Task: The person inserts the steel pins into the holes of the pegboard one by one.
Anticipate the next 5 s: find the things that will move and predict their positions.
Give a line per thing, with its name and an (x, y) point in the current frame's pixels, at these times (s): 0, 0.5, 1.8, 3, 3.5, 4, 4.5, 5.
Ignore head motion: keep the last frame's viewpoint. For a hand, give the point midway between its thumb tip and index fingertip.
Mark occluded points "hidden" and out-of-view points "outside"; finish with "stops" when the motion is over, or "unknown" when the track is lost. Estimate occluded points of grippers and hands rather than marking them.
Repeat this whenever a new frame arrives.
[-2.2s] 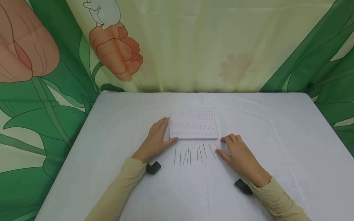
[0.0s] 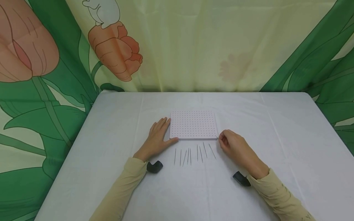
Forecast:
steel pin: (218, 138) (216, 130) (201, 122) stops
right hand: (224, 141) (220, 133) (203, 122) (202, 123) (201, 124) (202, 124) (207, 129) (208, 137)

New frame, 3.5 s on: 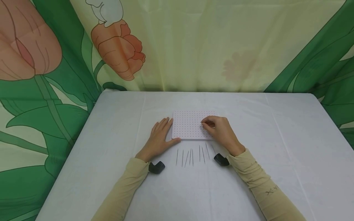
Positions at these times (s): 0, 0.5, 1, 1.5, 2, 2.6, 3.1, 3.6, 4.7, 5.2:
steel pin: (213, 150) (213, 150) (213, 150) (213, 150) (213, 150) (215, 152) (216, 150) (216, 149) (215, 140) (216, 132)
right hand: (204, 125) (205, 125) (210, 130) (211, 138) (216, 145) (217, 149) (221, 151) (223, 152) (221, 142) (219, 133)

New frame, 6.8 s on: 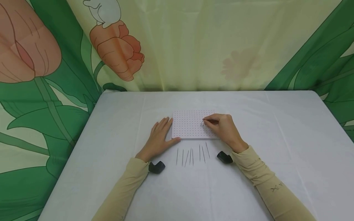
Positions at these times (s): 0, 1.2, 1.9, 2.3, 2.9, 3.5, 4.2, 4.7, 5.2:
steel pin: (207, 150) (207, 150) (208, 151) (208, 148) (209, 147) (209, 146) (209, 142) (210, 138) (210, 132)
right hand: (206, 122) (211, 135) (211, 148) (211, 148) (215, 150) (214, 151) (215, 144) (214, 140) (212, 133)

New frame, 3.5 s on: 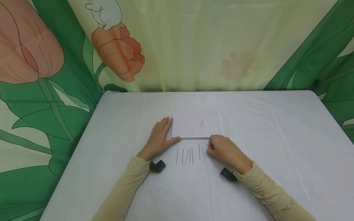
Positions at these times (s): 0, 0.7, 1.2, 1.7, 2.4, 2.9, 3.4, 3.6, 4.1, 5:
steel pin: (209, 145) (209, 141) (209, 137) (209, 131) (204, 126) stops
right hand: (214, 150) (214, 143) (213, 139) (211, 132) (207, 126) (207, 126) (206, 127) (208, 127) (207, 133) (205, 151)

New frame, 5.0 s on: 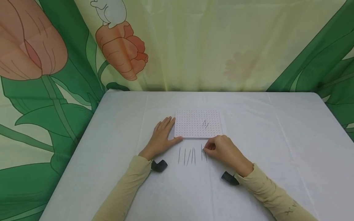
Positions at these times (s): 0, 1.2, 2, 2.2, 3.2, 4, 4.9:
steel pin: (205, 153) (207, 151) (208, 150) (208, 149) (208, 143) (209, 134) (204, 127)
right hand: (208, 151) (214, 154) (216, 151) (215, 151) (213, 145) (211, 133) (208, 127)

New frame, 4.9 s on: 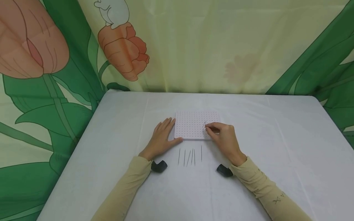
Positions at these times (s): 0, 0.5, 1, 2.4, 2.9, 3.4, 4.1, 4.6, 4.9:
right hand: (208, 129) (208, 128) (206, 127) (207, 141) (206, 147) (203, 153) (205, 156) (210, 156) (210, 154)

